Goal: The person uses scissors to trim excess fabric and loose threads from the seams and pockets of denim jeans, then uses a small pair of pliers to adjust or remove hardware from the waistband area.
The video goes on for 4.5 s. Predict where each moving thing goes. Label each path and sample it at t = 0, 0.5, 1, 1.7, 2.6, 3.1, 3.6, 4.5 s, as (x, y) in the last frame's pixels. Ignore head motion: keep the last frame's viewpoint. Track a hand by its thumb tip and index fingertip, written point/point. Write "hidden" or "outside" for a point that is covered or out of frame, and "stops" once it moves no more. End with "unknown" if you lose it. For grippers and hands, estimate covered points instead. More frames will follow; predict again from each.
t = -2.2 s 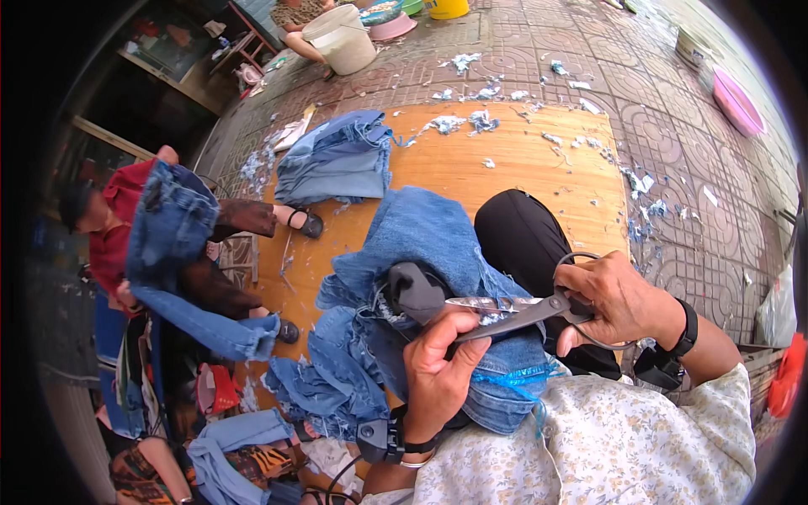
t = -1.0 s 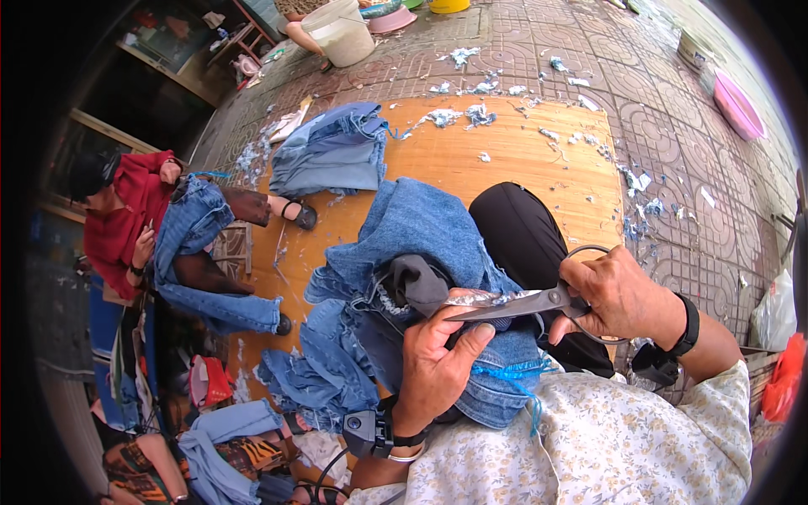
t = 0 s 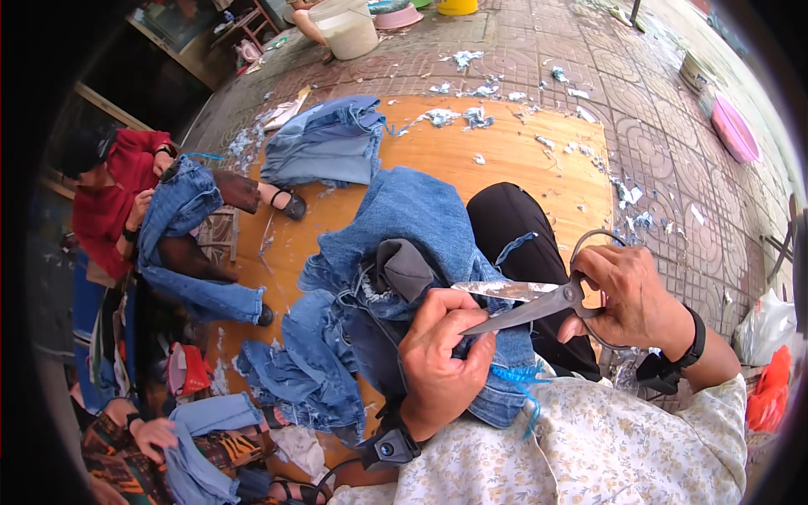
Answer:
large metal scissors: (563, 297) (564, 301) (554, 300) (563, 280) (531, 170) (551, 175) (526, 377) (532, 280)
blue jeans with gray pocket lining: (417, 255) (410, 256) (403, 261) (404, 259) (409, 274) (393, 275) (368, 285) (373, 278)
left hand: (491, 325)/(483, 316) (483, 330)/(459, 309) (476, 327)/(419, 282) (474, 327)/(409, 283) (446, 358)/(463, 312) (467, 347)/(468, 325) (418, 337)/(401, 323) (462, 326)/(454, 312)
right hand: (558, 341)/(585, 283) (564, 342)/(596, 290) (555, 337)/(592, 286) (564, 318)/(604, 284) (518, 243)/(537, 229) (512, 248)/(515, 227) (523, 333)/(514, 335) (468, 330)/(479, 289)

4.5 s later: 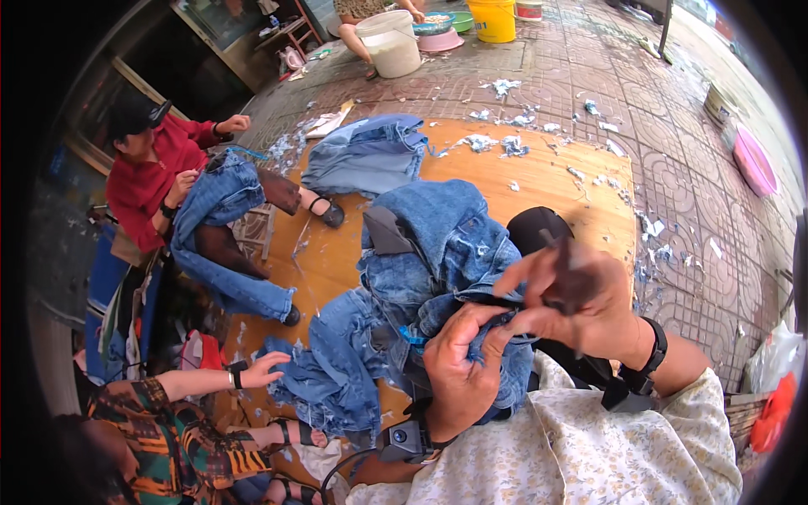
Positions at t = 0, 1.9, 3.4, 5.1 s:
large metal scissors: (571, 280) (550, 305) (575, 297) (593, 291)
blue jeans with gray pocket lining: (436, 271) (446, 269) (450, 269) (454, 267)
left hand: (507, 321)/(500, 309) (509, 321)/(506, 308) (519, 325)/(508, 315) (527, 319)/(519, 312)
right hand: (515, 322)/(529, 285) (555, 357)/(575, 295) (573, 345)/(600, 291) (593, 314)/(614, 306)

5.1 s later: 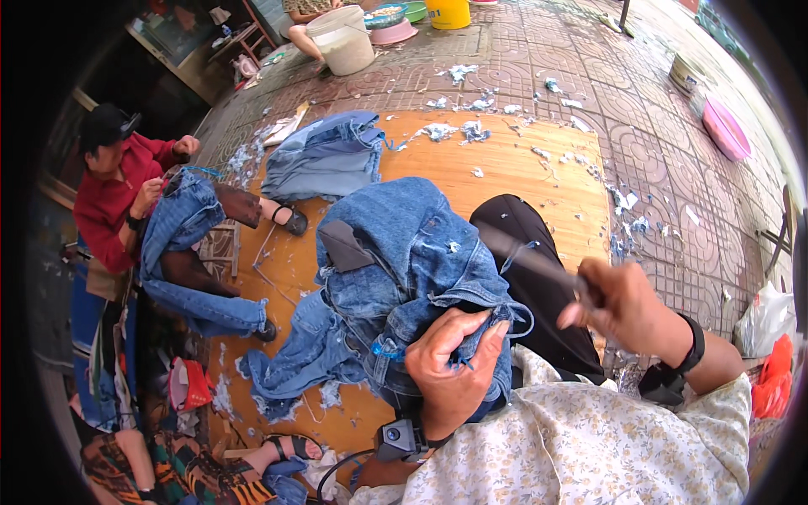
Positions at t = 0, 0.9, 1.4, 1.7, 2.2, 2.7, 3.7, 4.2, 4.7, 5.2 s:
large metal scissors: (568, 282) (591, 182) (557, 303) (553, 311) (557, 302) (538, 311) (506, 250) (503, 222) (433, 292) (423, 238)
blue jeans with gray pocket lining: (410, 275) (412, 279) (408, 276) (410, 275) (410, 274) (405, 274) (393, 286) (388, 279) (378, 271) (386, 289)
left hand: (498, 322)/(488, 315) (507, 331)/(496, 322) (503, 334)/(492, 322) (504, 336)/(489, 327) (504, 331)/(490, 321) (483, 333)/(483, 321) (355, 270)/(373, 243) (429, 341)/(411, 320) (510, 358)/(511, 340) (421, 326)/(399, 303)
right hand: (570, 307)/(593, 295) (532, 261)/(556, 241) (559, 350)/(578, 286) (557, 354)/(588, 300) (560, 337)/(597, 294) (515, 351)/(539, 299) (482, 304)/(502, 282) (472, 299)/(492, 279) (456, 336)/(453, 271) (442, 275)/(444, 258)

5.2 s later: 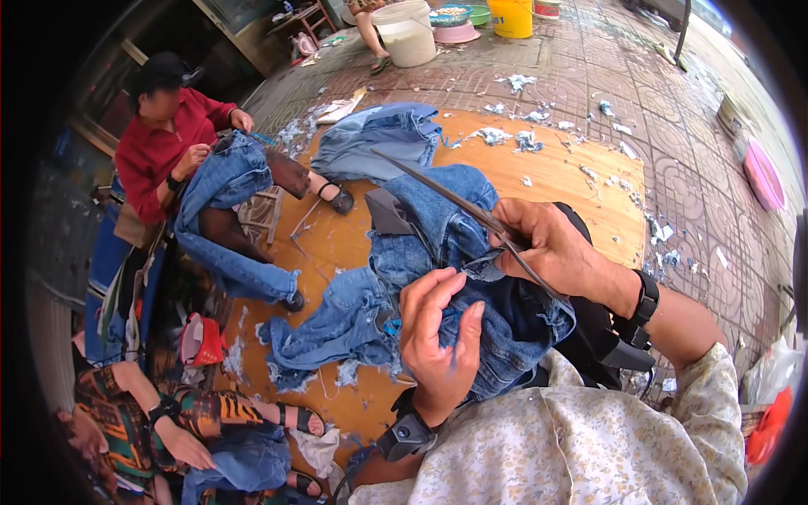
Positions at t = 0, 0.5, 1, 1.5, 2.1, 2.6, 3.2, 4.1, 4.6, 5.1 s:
large metal scissors: (490, 225) (476, 170) (542, 289) (536, 283) (585, 234) (621, 225) (584, 197) (599, 308) (587, 304) (592, 307)
blue jeans with gray pocket lining: (448, 265) (468, 275) (475, 281) (493, 259) (485, 265) (489, 245) (496, 245) (481, 255) stops
left hand: (475, 305)/(461, 279) (471, 317)/(456, 293) (473, 193)/(475, 194) (451, 204)/(487, 175) (469, 193)/(441, 153) (526, 274)/(529, 254) (580, 301)/(573, 295) (555, 305)/(548, 301) (561, 310)/(561, 299) (564, 311)/(565, 297)
right hand: (501, 262)/(506, 246) (470, 212)/(493, 207) (520, 348)/(546, 295) (503, 341)/(540, 297) (553, 289)/(561, 268) (585, 293)/(596, 268) (570, 269)/(578, 245) (600, 357)/(614, 302) (586, 354)/(610, 302) (584, 349)/(617, 310)

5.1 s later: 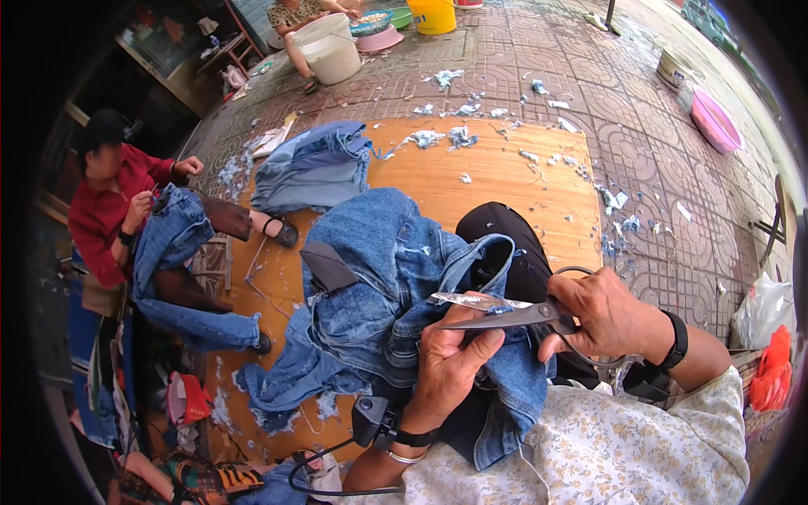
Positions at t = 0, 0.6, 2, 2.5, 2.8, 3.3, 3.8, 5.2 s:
large metal scissors: (540, 313) (556, 296) (548, 336) (534, 334) (570, 300) (500, 357) (509, 343) (549, 318)
left hand: (506, 329)/(507, 312) (507, 345)/(502, 338) (489, 355)/(484, 344) (488, 357)/(487, 340) (495, 358)/(482, 354) (494, 350)/(493, 335) (493, 353)/(493, 338) (459, 337)/(466, 312)
right hand: (538, 361)/(570, 310) (557, 349)/(567, 300) (548, 384)/(568, 320) (533, 375)/(561, 318) (543, 337)/(564, 310) (520, 342)/(514, 322) (514, 339)/(519, 319) (546, 370)/(563, 314)

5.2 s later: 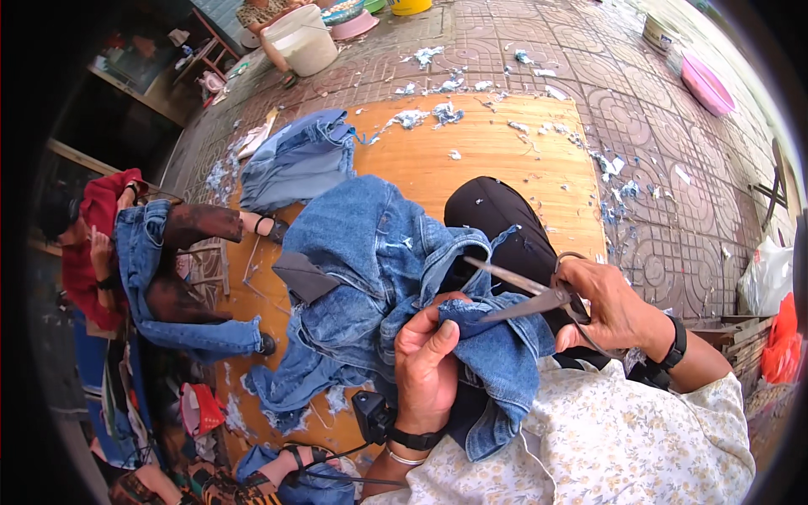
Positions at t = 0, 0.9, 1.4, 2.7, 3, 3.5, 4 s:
large metal scissors: (552, 298) (530, 304) (555, 240) (513, 205) (531, 307) (525, 235) (593, 300)
blue jeans with gray pocket lining: (391, 280) (391, 283) (398, 283) (410, 293) (393, 290) (404, 282) (429, 291)
left hand: (454, 327)/(461, 299) (454, 329)/(457, 300) (461, 327)/(470, 295) (512, 389)/(485, 339) (448, 332)/(453, 303) (492, 410)/(487, 379) (515, 368)/(512, 331)
right hand: (552, 355)/(566, 292) (528, 351)/(558, 295) (558, 281)/(562, 285) (485, 272)/(502, 249) (527, 321)/(532, 287) (518, 300)/(530, 264) (583, 316)/(588, 298)

